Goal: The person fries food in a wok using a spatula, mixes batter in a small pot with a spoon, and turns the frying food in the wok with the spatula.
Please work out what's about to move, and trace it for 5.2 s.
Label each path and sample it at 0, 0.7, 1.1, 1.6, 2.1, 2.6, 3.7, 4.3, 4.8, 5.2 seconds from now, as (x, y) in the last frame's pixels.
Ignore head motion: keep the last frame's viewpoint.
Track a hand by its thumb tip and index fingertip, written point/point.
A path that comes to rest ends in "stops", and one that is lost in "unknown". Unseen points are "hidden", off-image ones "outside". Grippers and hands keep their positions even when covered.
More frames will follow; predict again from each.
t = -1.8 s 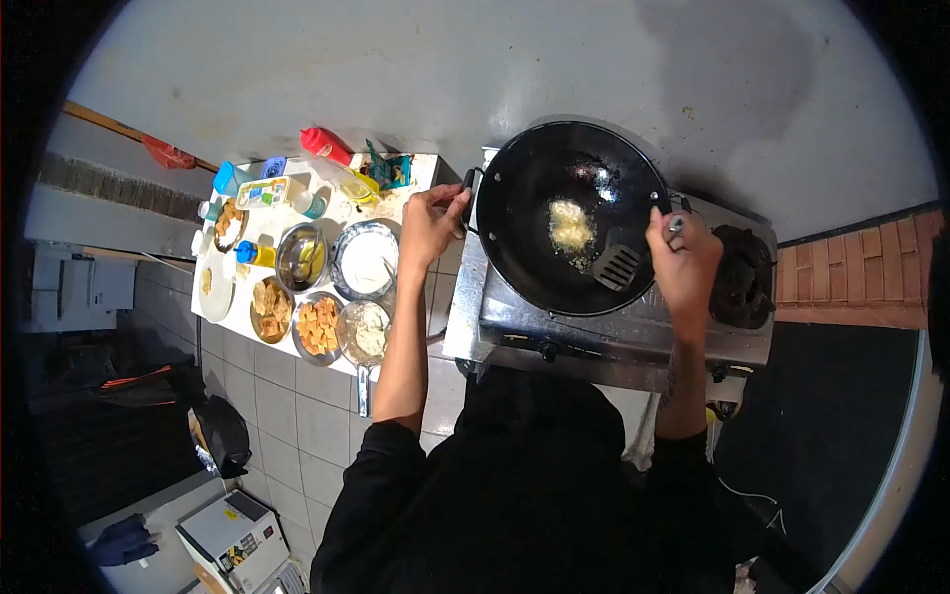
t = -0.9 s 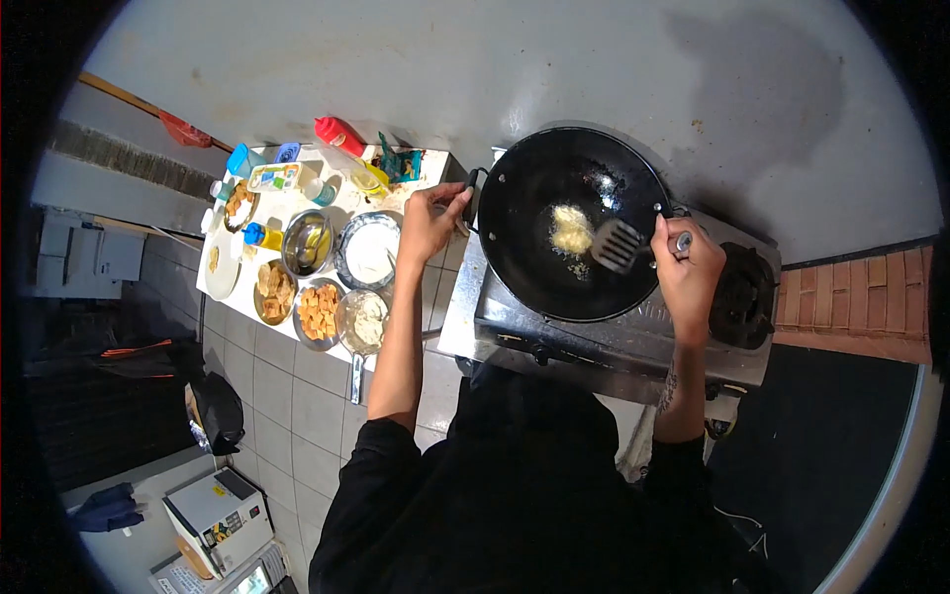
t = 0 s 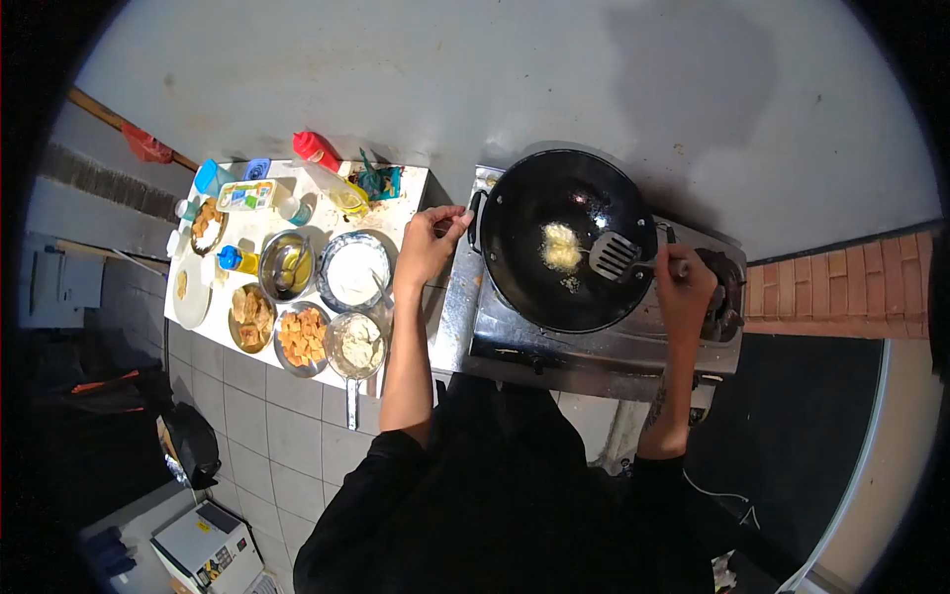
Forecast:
right hand: (660, 246)/(664, 253) (654, 250)/(658, 256) (651, 246)/(659, 254) (649, 247)/(657, 253) (653, 247)/(659, 252) (656, 257)/(661, 257) (651, 272)/(651, 270) (649, 263)/(649, 267) stops

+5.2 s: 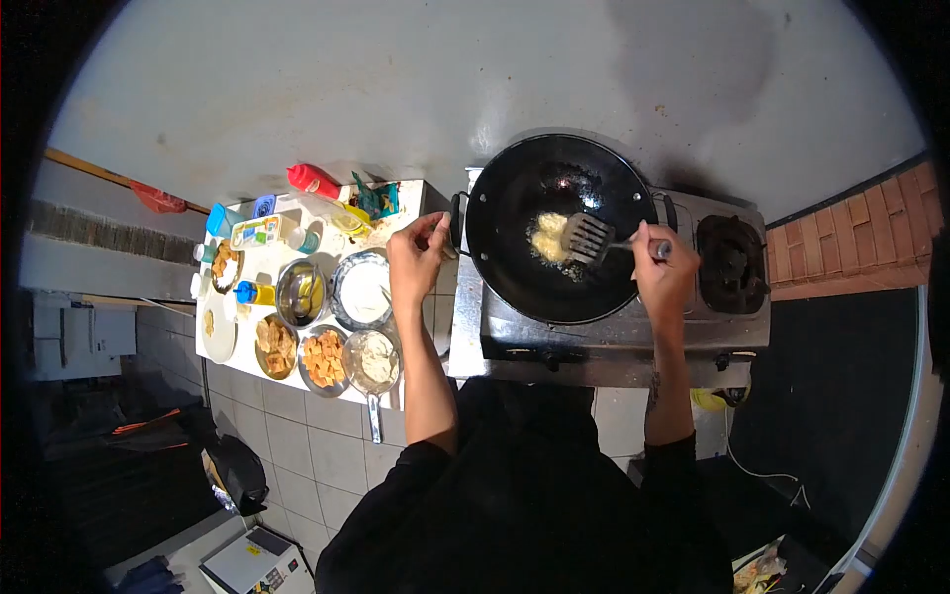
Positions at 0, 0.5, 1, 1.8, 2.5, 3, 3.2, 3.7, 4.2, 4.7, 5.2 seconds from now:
slotted metal spatula: (600, 242) (605, 243) (612, 251) (616, 240) (610, 234) (616, 248) (609, 228) (605, 245) (597, 256) (579, 260) (584, 257)
right hand: (638, 230)/(643, 241) (639, 223)/(643, 235) (643, 220)/(645, 234) (646, 214)/(652, 229) (635, 217)/(639, 226) (635, 217)/(643, 227) (638, 214)/(647, 226) (632, 226)/(639, 239) (631, 228)/(635, 250) (632, 233)/(626, 249) (632, 239)/(626, 251)

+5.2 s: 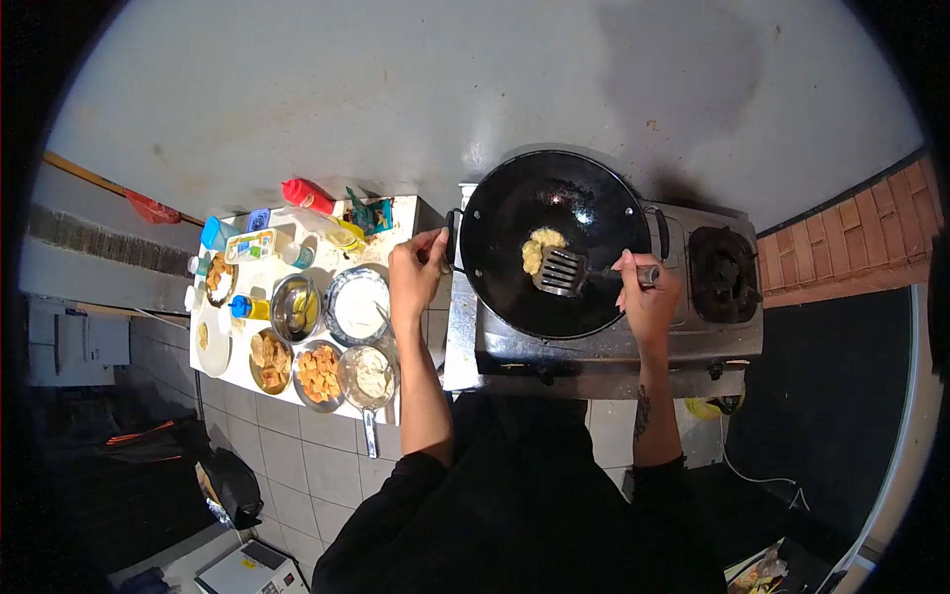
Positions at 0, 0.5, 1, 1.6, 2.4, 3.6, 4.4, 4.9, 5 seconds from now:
slotted metal spatula: (577, 273) (573, 260) (577, 263) (571, 279) (577, 286) (612, 256) (580, 231) (584, 278) (583, 283)
battered golden food piece: (548, 238) (548, 238) (548, 238) (548, 238) (548, 238) (548, 238) (539, 232) (550, 251) (551, 261)
right hand: (625, 254)/(619, 266) (618, 244)/(615, 257) (623, 245)/(621, 260) (630, 254)/(623, 273) (639, 266)/(632, 284) (632, 258)/(640, 255) (611, 225)/(611, 226) (648, 232)/(641, 249) (652, 231)/(642, 252)

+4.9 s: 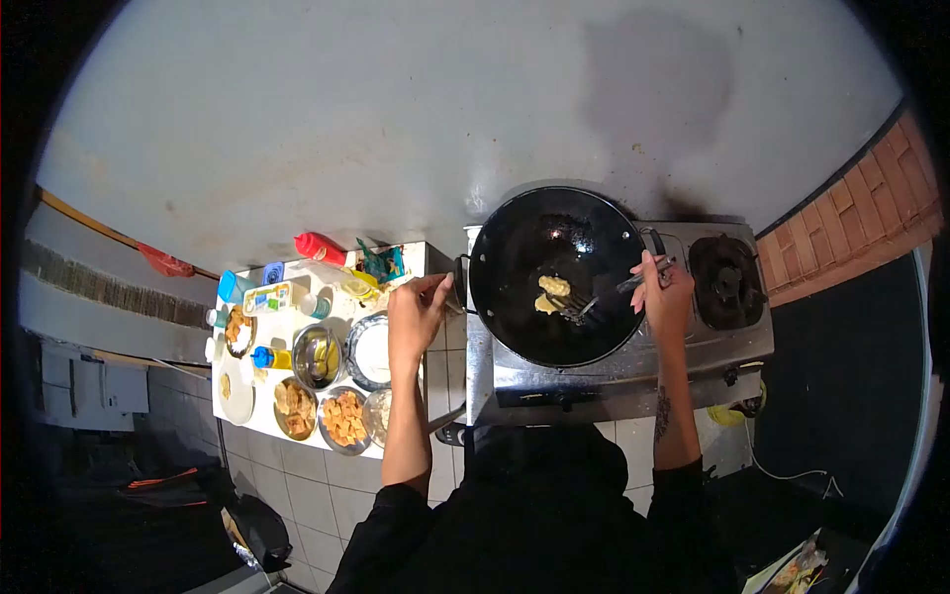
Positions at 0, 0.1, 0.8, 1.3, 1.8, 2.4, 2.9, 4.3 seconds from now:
slotted metal spatula: (588, 306) (587, 311) (609, 284) (602, 287) (599, 282) (606, 295) (581, 316) (603, 263)
right hand: (643, 255)/(639, 271) (646, 254)/(640, 274) (688, 240)/(673, 264) (626, 281)/(634, 280) (627, 287)/(633, 283) (637, 305)/(644, 300) (612, 312)/(622, 310) (653, 273)/(653, 266)

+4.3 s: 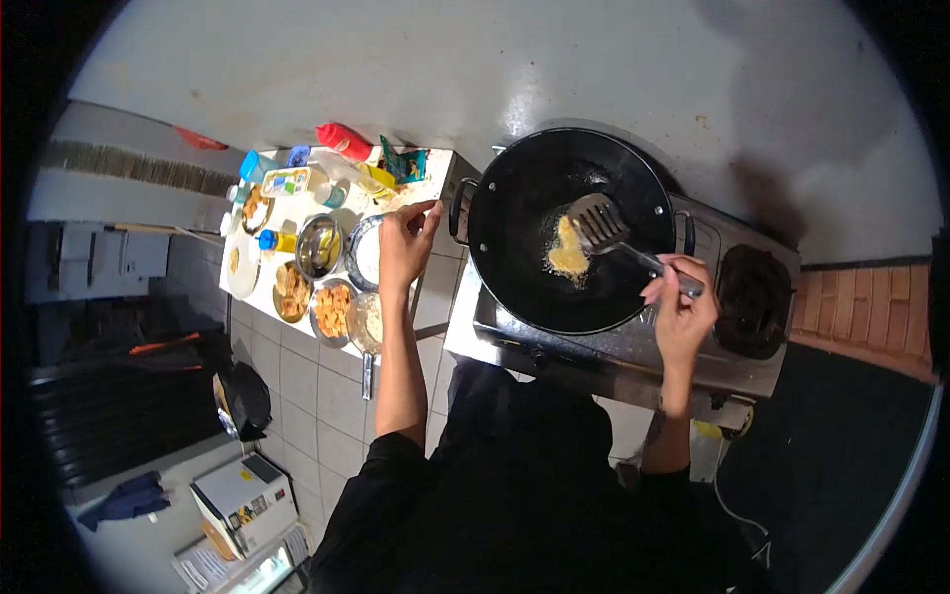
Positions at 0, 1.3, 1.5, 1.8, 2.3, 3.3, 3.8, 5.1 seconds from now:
slotted metal spatula: (613, 238) (569, 271) (572, 268) (571, 266) (576, 266) (570, 274) (590, 284) (582, 295)
left hand: (438, 205)/(431, 204) (450, 207)/(446, 204) (452, 207)/(446, 203) (453, 204)/(446, 200) (455, 206)/(447, 200) (455, 213)/(446, 199) stops
right hand: (667, 271)/(669, 263) (617, 286)/(613, 284) (626, 285)/(621, 287) (616, 282)/(613, 282) (622, 283)/(618, 281) (634, 283)/(626, 281) (649, 300)/(642, 295) (637, 303)/(631, 304)

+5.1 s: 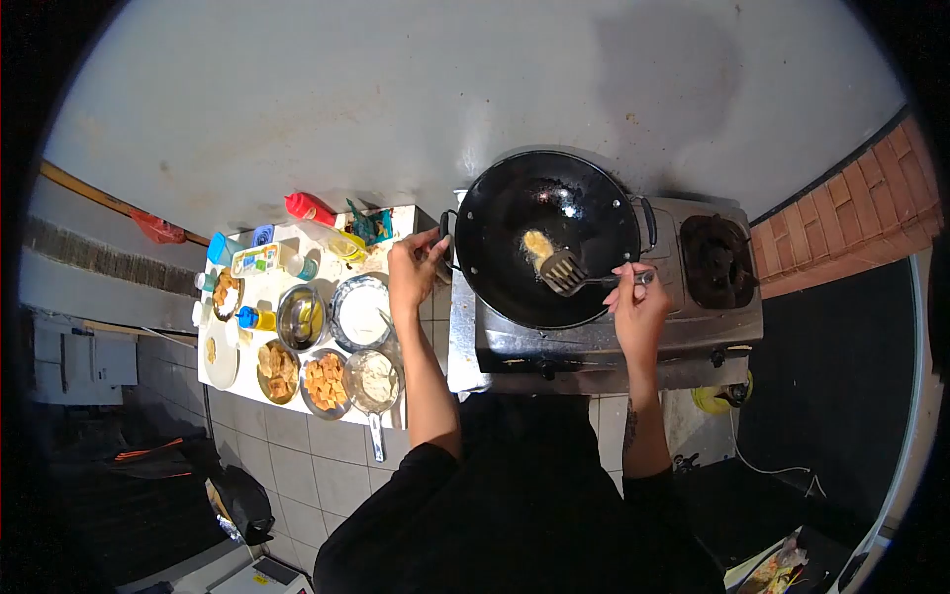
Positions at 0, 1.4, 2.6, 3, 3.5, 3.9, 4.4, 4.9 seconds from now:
slotted metal spatula: (577, 278) (584, 272) (579, 269) (573, 276) (578, 257) (560, 235) (570, 241) (583, 238)
left hand: (446, 242)/(436, 229) (446, 241)/(435, 229) (437, 237)/(424, 230) (431, 237)/(422, 233) stops
right hand: (626, 268)/(621, 272) (622, 269)/(623, 274) (633, 270)/(629, 271) (620, 271)/(618, 272) (640, 257)/(632, 256) (609, 234)/(604, 232) (616, 235)/(610, 236) (641, 238)/(634, 237)

